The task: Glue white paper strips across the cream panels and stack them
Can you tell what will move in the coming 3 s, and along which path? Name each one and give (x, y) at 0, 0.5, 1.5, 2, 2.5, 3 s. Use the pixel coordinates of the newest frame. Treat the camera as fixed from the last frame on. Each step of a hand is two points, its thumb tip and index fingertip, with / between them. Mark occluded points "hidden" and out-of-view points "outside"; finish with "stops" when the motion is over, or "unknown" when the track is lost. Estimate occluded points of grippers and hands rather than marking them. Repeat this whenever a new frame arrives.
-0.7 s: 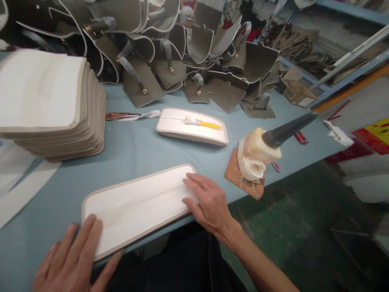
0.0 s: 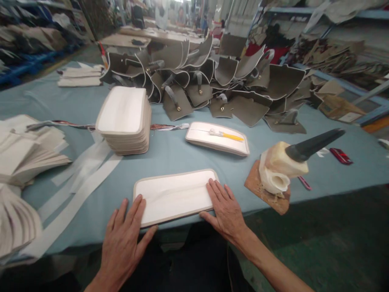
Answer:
left hand: (151, 226)/(144, 200) (148, 226)/(143, 202) (176, 225)/(167, 196) (154, 227)/(145, 203) (157, 219)/(144, 194) (179, 227)/(169, 196)
right hand: (198, 211)/(205, 183) (174, 227)/(183, 191) (177, 219)/(178, 194) (176, 221)/(178, 194) (176, 221)/(178, 194) (173, 224)/(178, 192)

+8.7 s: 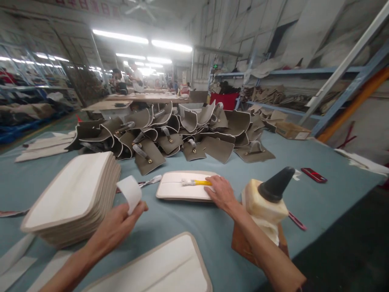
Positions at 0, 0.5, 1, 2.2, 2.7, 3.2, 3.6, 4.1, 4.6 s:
yellow-handled glue brush: (198, 183) (198, 184) (197, 181) (184, 175) (221, 174) (219, 174) (190, 175) (170, 175) (205, 178)
right hand: (208, 186)/(207, 180) (208, 185)/(209, 185) (203, 179)/(206, 180) (183, 171)/(185, 178) (218, 171)/(220, 177) (217, 173)/(219, 178) (187, 172)/(189, 179) (169, 170)/(170, 179) (203, 172)/(205, 181)

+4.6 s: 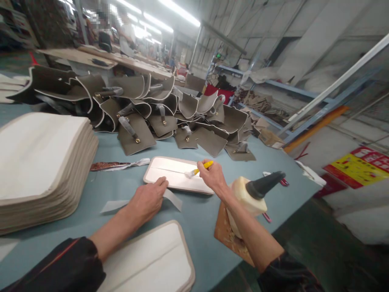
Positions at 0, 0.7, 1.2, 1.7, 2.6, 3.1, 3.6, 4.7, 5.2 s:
white paper strip: (145, 200) (146, 197) (142, 186) (133, 181) hidden hidden hidden outside outside
cream panel with beige edging: (180, 174) (180, 174) (181, 172) (179, 170) hidden hidden (106, 200) outside outside
yellow-handled glue brush: (200, 169) (224, 175) (200, 181) (197, 180) (218, 169) (196, 170) (201, 174) stops
left hand: (157, 194)/(169, 185) (157, 192)/(168, 184) (149, 178)/(155, 169) (145, 168)/(143, 174) unknown
right hand: (199, 163)/(199, 172) (224, 171)/(222, 176) (194, 188)/(195, 183) (194, 184)/(193, 185) (229, 164)/(223, 172) (203, 163)/(202, 173) (196, 223)/(190, 230) unknown

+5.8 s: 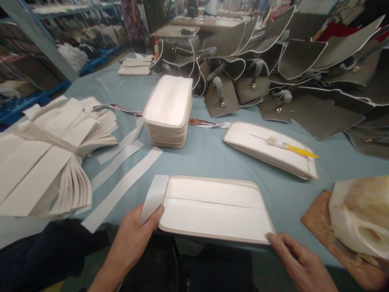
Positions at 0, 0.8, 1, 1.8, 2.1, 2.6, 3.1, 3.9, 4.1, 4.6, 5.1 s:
white paper strip: (152, 208) (139, 237) (153, 260) (193, 230) (192, 221) (195, 212) (199, 210) (201, 213) (201, 213) (213, 209) (218, 205)
left hand: (165, 205)/(155, 223) (160, 234)/(154, 255) (179, 265)/(181, 278) outside/(199, 261) (175, 282)/(184, 271) (157, 261)/(166, 260) (150, 238)/(156, 225) (172, 237)/(168, 212) (181, 235)/(172, 205) (185, 232)/(175, 202) (185, 232)/(176, 199)
right hand: (267, 235)/(278, 258) (203, 279)/(202, 254) (158, 286)/(159, 259) (181, 214)/(194, 228) (181, 207)/(194, 219) (183, 198)/(195, 208) (187, 197)/(197, 208) (190, 197)/(198, 210) (190, 197)/(197, 210) (207, 199)/(215, 211) (230, 197)/(233, 203)

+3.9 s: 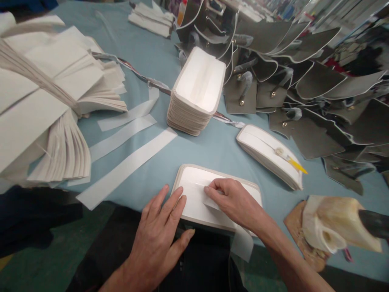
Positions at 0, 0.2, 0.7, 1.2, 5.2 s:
white paper strip: (219, 204) (220, 204) (235, 203) (235, 201) (222, 197)
left hand: (186, 224)/(185, 199) (194, 222)/(188, 192) (197, 219)/(190, 189) (198, 219)/(195, 187) unknown
right hand: (207, 188)/(215, 202) (207, 187)/(214, 201) (226, 192)/(231, 204) (241, 193)/(241, 198) (258, 193)/(258, 198)

